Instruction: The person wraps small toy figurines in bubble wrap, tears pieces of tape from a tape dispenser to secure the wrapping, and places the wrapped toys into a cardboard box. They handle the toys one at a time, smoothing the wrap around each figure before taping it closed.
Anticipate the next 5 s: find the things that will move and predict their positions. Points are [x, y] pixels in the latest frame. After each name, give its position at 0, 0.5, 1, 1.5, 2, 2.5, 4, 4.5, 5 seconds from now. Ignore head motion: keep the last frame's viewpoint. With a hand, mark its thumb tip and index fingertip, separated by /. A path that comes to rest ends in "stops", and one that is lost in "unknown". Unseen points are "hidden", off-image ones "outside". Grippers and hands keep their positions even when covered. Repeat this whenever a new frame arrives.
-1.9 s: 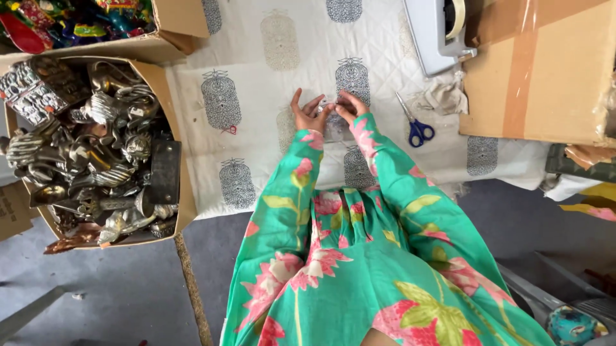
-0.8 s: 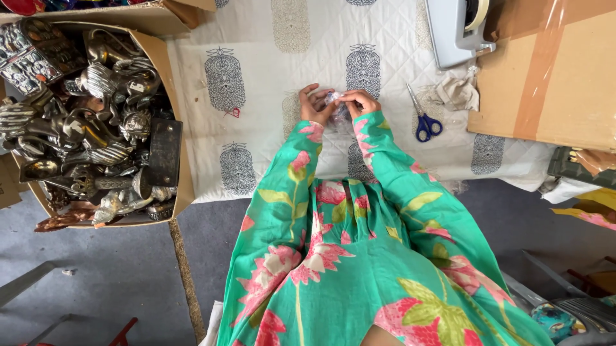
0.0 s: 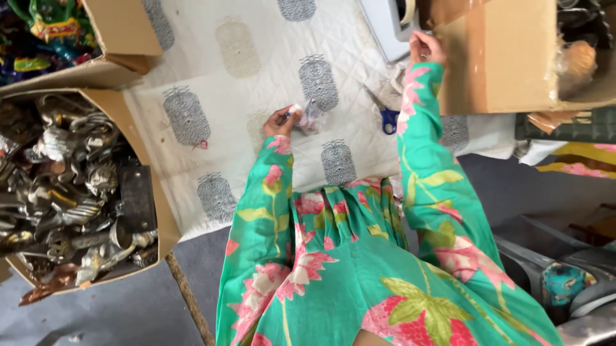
right hand: [419, 36]/[421, 31] [423, 24]/[431, 29] [427, 30]/[443, 19] [430, 47]/[448, 48] [428, 54]/[441, 57] [345, 104]/[356, 97] [303, 115]/[319, 108] [315, 116]/[331, 104] [336, 97]/[334, 105]

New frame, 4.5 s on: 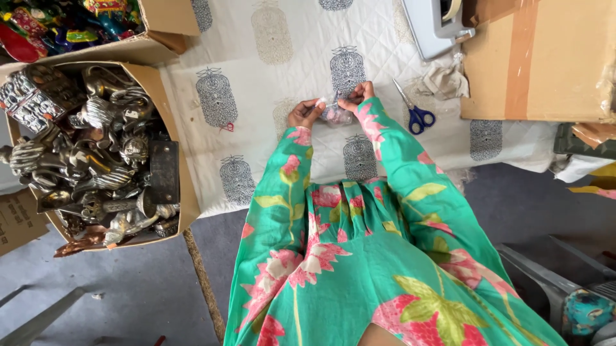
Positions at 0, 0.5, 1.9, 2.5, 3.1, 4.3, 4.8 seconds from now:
figurine wrapped in clear plastic: [336, 112] [341, 101] outside outside hidden hidden hidden
crumpled off-white cloth: [444, 79] [444, 79] [444, 79] [444, 79] [444, 79] [417, 45] [326, 60]
left hand: [322, 105]/[319, 100] [325, 98]/[319, 92] outside outside outside [319, 150]/[321, 141] [304, 117]/[285, 89]
right hand: [338, 101]/[355, 90] [361, 81]/[358, 90] [364, 44]/[371, 45] [363, 34]/[369, 35] [367, 46]/[372, 46] [407, 54]/[423, 44] [332, 66]/[335, 55]

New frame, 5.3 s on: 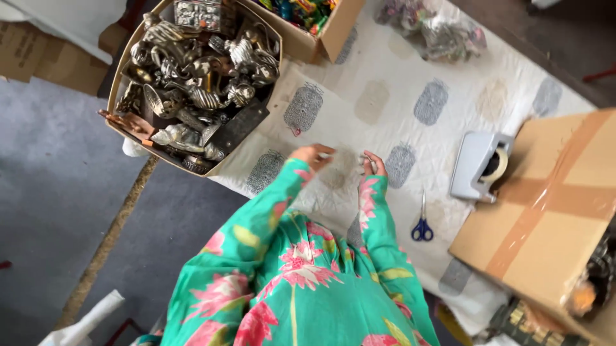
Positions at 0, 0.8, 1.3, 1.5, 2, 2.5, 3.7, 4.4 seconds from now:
crumpled off-white cloth: [365, 163] [364, 171] [367, 167] [366, 166] [364, 158] [374, 156] [383, 171] [373, 168]
green and blue animal figurine: hidden hidden [324, 30] [370, 118] [354, 163] [362, 165] stops
left hand: [333, 162]/[335, 154] outside [322, 34]/[319, 16] [365, 110]/[366, 104] [354, 162]/[356, 159] [357, 160]/[358, 157] [352, 170]/[347, 167] [355, 171]/[353, 166]
right hand: [365, 160]/[367, 153] [364, 175]/[368, 163] [365, 171]/[369, 160] [367, 169]/[370, 159] [370, 164]/[368, 154] [381, 165]/[377, 151] [383, 173]/[388, 168] [378, 177]/[385, 162]

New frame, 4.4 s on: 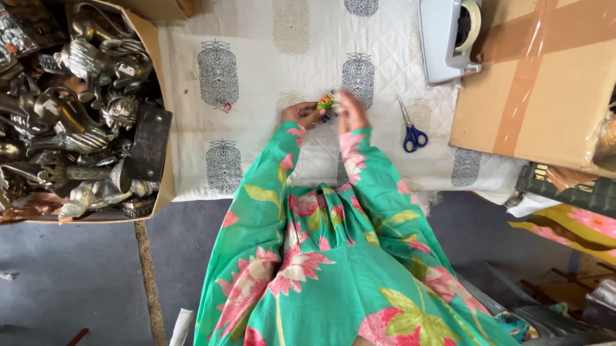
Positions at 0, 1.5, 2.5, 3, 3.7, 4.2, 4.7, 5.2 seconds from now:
crumpled off-white cloth: [337, 100] [322, 104] [347, 102] [361, 100] [346, 103] [336, 102] [326, 100] [315, 99]
green and blue animal figurine: [325, 105] [317, 104] [329, 101] [333, 104] [332, 101] [326, 105] [321, 103] [311, 106]
left hand: [322, 111]/[318, 104] [319, 104]/[317, 100] [324, 111]/[321, 101] [326, 112]/[321, 104] [314, 97]/[322, 102] [319, 105]/[319, 102] [313, 102]/[317, 99] [311, 100]/[315, 98]
right hand: [345, 110]/[342, 92] [331, 111]/[320, 101] [333, 105]/[340, 98] [363, 109]/[364, 98] [335, 107]/[338, 91] [333, 112]/[336, 95] [336, 103]/[330, 84] [322, 116]/[312, 96]

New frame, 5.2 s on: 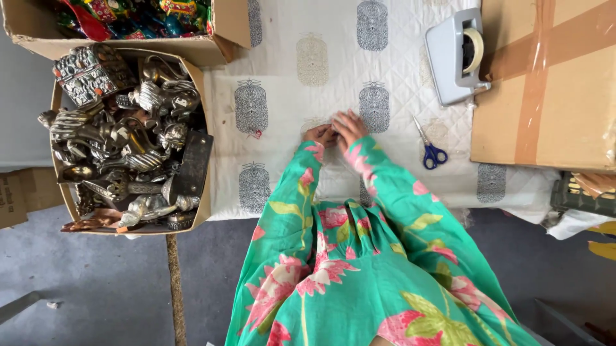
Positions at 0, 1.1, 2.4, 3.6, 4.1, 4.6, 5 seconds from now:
crumpled off-white cloth: [336, 122] [353, 122] [360, 124] [363, 132] [343, 129] [346, 117] [350, 124]
green and blue animal figurine: [333, 133] [344, 129] [346, 129] [346, 131] [345, 132] [343, 134] [346, 137]
left hand: [333, 127]/[336, 126] [342, 136]/[337, 129] [341, 134]/[336, 128] [336, 138]/[335, 133] stops
right hand: [342, 137]/[333, 120] [357, 128]/[348, 119] [366, 136]/[357, 123] [355, 138]/[366, 125] [350, 143]/[339, 133] [352, 126]/[344, 115] [358, 135]/[347, 123]

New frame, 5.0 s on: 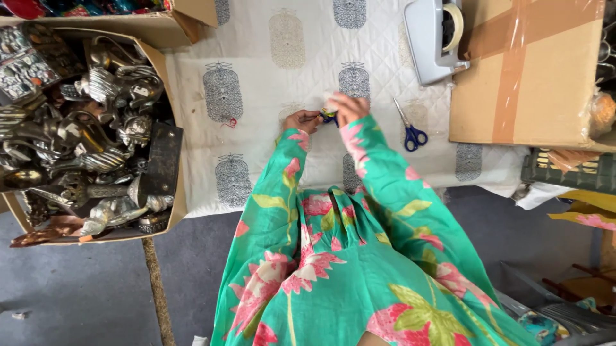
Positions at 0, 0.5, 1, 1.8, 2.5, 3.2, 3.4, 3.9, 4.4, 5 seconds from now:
crumpled off-white cloth: [333, 102] [327, 102] [324, 101] [329, 94] [328, 100] [321, 110] [326, 104] [325, 102] [357, 105] [334, 108]
left hand: [321, 118]/[319, 113] [320, 115]/[318, 111] [321, 119]/[315, 106] [349, 320]/[450, 284] [337, 176]/[378, 137] [317, 116]/[319, 109] [319, 116]/[319, 108] [311, 106]/[319, 109] [324, 116]/[318, 111] [324, 118]/[323, 113]
right hand: [342, 113]/[330, 101] [332, 121]/[324, 104] [322, 118]/[325, 100] [325, 117]/[326, 95] [329, 120]/[328, 103] [342, 118]/[337, 101] [341, 118]/[323, 105] [328, 126]/[323, 101] [348, 112]/[354, 101] [341, 112]/[337, 103]

